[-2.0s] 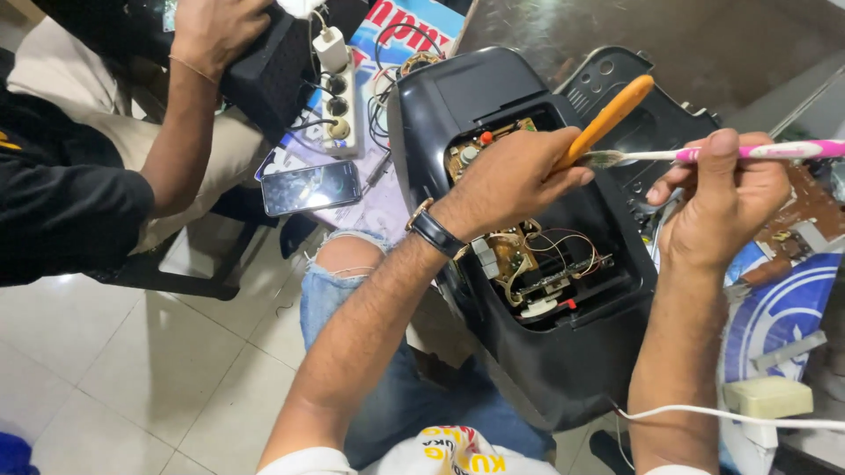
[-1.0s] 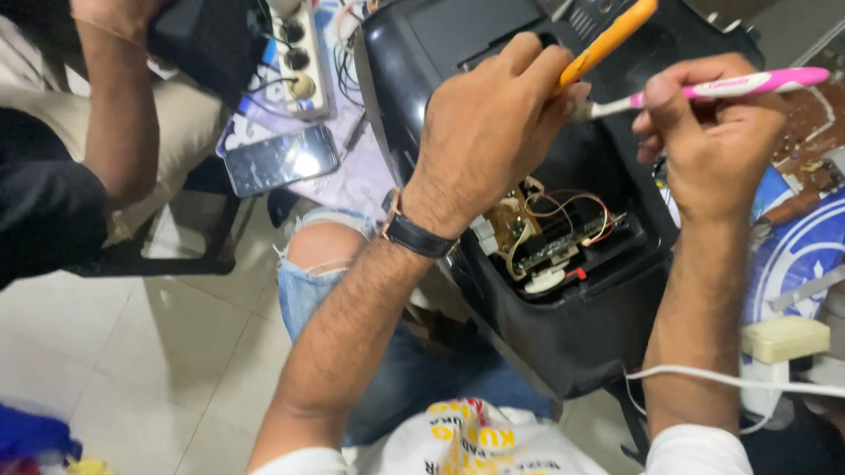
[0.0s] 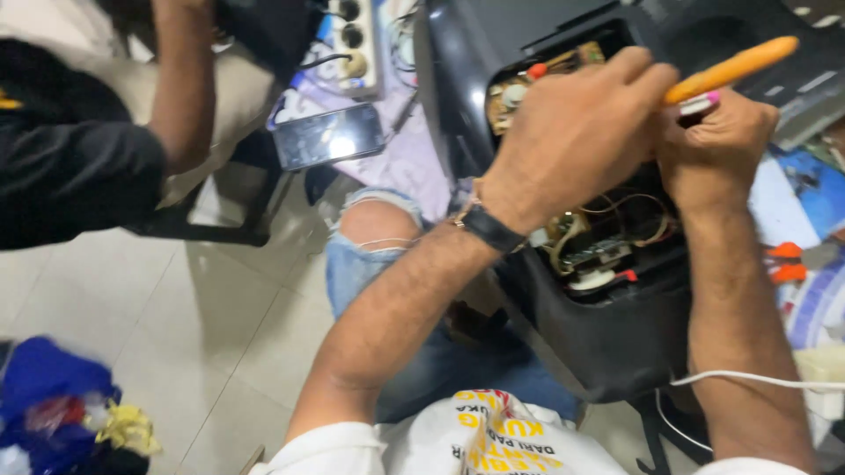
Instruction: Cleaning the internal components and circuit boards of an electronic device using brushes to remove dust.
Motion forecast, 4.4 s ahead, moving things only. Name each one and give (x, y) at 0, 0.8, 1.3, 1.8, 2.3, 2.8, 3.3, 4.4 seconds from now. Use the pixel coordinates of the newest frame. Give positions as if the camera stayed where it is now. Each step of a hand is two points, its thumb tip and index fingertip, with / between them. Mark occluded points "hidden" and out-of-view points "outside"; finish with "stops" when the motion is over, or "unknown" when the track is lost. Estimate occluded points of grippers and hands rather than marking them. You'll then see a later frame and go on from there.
orange-handled paintbrush: (693, 87) (724, 52) (708, 63) (658, 63) (678, 74) (673, 55) (671, 61) (653, 52)
pink and white toothbrush: (693, 107) hidden hidden hidden hidden (647, 111) (650, 109) (743, 113)
left hand: (666, 107)/(648, 100) (748, 81)/(723, 68) (735, 88)/(729, 70) (713, 64)/(710, 59) (724, 72)/(727, 69) (745, 56)/(719, 68) (734, 66)/(707, 75) (679, 63)/(655, 62)
right hand: (667, 98)/(683, 125) (633, 114)/(656, 129) (608, 116)/(640, 130) (634, 115)/(655, 131) (626, 126)/(640, 142) (641, 98)/(650, 117) (637, 103)/(646, 114) (727, 84)/(725, 106)

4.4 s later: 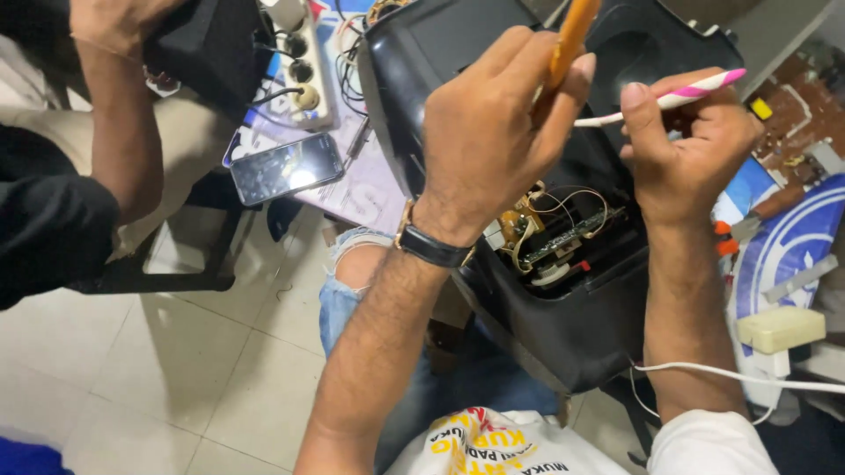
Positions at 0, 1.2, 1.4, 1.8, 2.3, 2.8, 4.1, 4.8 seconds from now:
orange-handled paintbrush: (564, 55) (611, 56) (599, 61) (584, 56) (587, 48) (583, 65) (548, 69) (551, 68)
pink and white toothbrush: (654, 106) (642, 87) (635, 90) (624, 96) (611, 102) (593, 115) (639, 95) (664, 90)
left hand: (585, 62)/(568, 65) (614, 76)/(595, 63) (612, 75)/(588, 68) (596, 72)/(574, 71) (598, 69)/(579, 70) (609, 70)/(579, 76) (575, 61)/(556, 62) (578, 60)/(558, 69)
right hand: (636, 82)/(639, 101) (611, 76)/(623, 118) (576, 115)/(608, 134) (575, 139)/(600, 142) (581, 103)/(594, 118) (575, 114)/(586, 123) (648, 75)/(645, 87) (666, 75)/(666, 75)

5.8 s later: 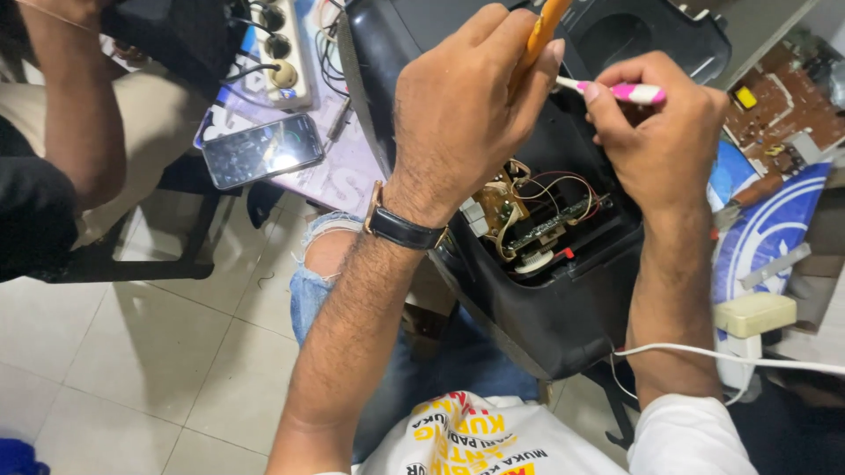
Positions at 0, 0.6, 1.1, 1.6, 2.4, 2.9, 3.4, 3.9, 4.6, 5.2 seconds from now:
orange-handled paintbrush: (537, 40) (538, 38) (565, 40) (577, 38) (613, 42) (597, 36) (594, 29) (599, 27) (624, 33) (600, 37)
pink and white toothbrush: (601, 90) (659, 90) (650, 90) (635, 91) hidden hidden hidden hidden (625, 90) (608, 59)
left hand: (553, 45)/(523, 59) (553, 44)/(535, 40) (572, 49)/(560, 27) (582, 55)/(570, 35) (617, 65)/(586, 63) (603, 57)/(571, 59) (600, 53)/(572, 54) (601, 55)/(571, 56) (618, 63)/(585, 67) (601, 63)/(575, 63)
right hand: (601, 77)/(601, 89) (638, 61)/(656, 88) (642, 50)/(639, 81) (617, 73)/(619, 90) (589, 109)/(593, 112) (584, 119)/(599, 124) (569, 118)/(583, 134) (570, 106)/(585, 125) (581, 112)/(588, 126) (584, 105)/(591, 125)

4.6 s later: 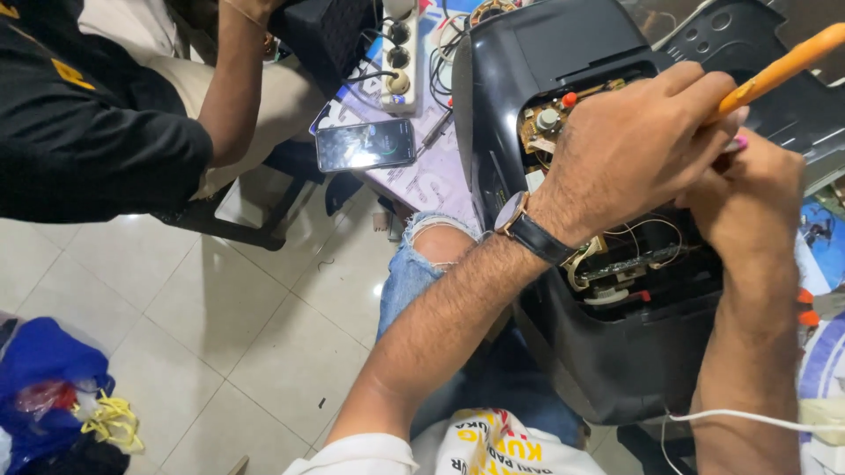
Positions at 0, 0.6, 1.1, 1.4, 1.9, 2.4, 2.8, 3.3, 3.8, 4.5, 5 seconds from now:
orange-handled paintbrush: (750, 90) (725, 90) (707, 85) (706, 89) (687, 76) (680, 77) (670, 79) (675, 72) (692, 78) (693, 81) (699, 76)
pink and white toothbrush: (733, 145) (720, 113) (735, 141) (738, 140) (727, 140) (703, 137) (707, 140) (741, 141) (721, 140) (707, 139) (705, 140)
left hand: (739, 116)/(701, 115) (721, 114)/(692, 110) (712, 105)/(681, 104) (709, 105)/(680, 106) (694, 90)/(674, 84) (686, 89)/(663, 91) (680, 88)/(657, 90) (678, 89)/(652, 94) (692, 97)/(668, 91) (697, 100)/(669, 96) (699, 104)/(671, 98)
right hand: (680, 160)/(684, 175) (685, 154)/(687, 174) (731, 110)/(729, 136) (711, 116)/(720, 137) (709, 119)/(713, 134) (686, 129)/(677, 140) (691, 125)/(686, 140) (756, 107)/(754, 131) (684, 121)/(688, 142) (669, 140)/(680, 153) (671, 135)/(681, 151)

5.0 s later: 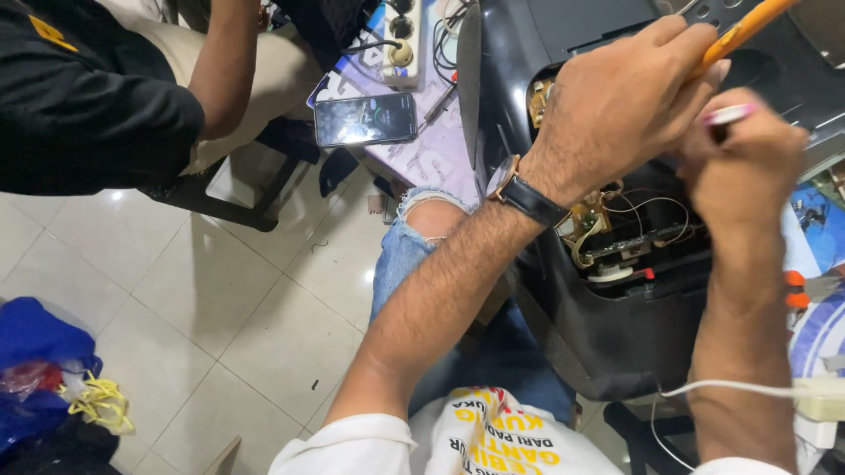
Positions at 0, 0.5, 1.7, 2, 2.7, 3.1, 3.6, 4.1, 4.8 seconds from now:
orange-handled paintbrush: (727, 42) (727, 42) (707, 52) (708, 50) (708, 54) (702, 57) (701, 48) (717, 59) (707, 55)
pink and white toothbrush: (718, 117) (711, 118) (691, 123) (703, 123) (733, 121) (691, 123) (769, 131) (747, 125) (715, 117)
left hand: (725, 71)/(696, 66) (723, 68)/(692, 68) (712, 69)/(681, 69) (709, 69)/(683, 65) (708, 71)/(679, 69) (703, 73)/(690, 52) (699, 68)/(682, 51) (712, 77)/(690, 70) (699, 72)/(680, 62)
right hand: (684, 112)/(692, 129) (685, 116)/(686, 129) (665, 129)/(669, 138) (663, 126)/(668, 139) (727, 87)/(733, 117) (649, 112)/(668, 154) (804, 90)/(776, 116) (663, 139)/(667, 146) (678, 98)/(678, 127)

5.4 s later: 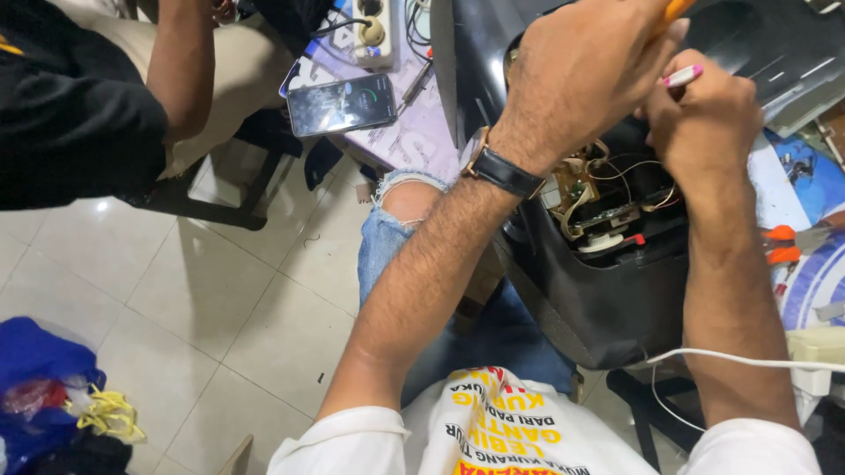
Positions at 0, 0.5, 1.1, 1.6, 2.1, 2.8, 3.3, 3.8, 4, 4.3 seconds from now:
pink and white toothbrush: (676, 79) (680, 79) (685, 81) (685, 79) (678, 79) (700, 72) (693, 70) (703, 70) (710, 67) (715, 69)
left hand: (677, 27)/(658, 11) (671, 34)/(653, 17) (671, 34)/(652, 19) (666, 35)/(647, 18) (663, 37)/(647, 19) (669, 34)/(644, 29) (661, 29)/(655, 10) (668, 32)/(642, 30) (670, 34)/(643, 33) (666, 33)/(640, 37)
right hand: (667, 65)/(661, 87) (672, 72)/(661, 87) (669, 71)/(663, 85) (667, 69)/(661, 84) (649, 59)/(658, 91) (672, 42)/(678, 69) (664, 53)/(666, 95) (670, 61)/(686, 89) (677, 56)/(694, 80) (681, 56)/(707, 80)

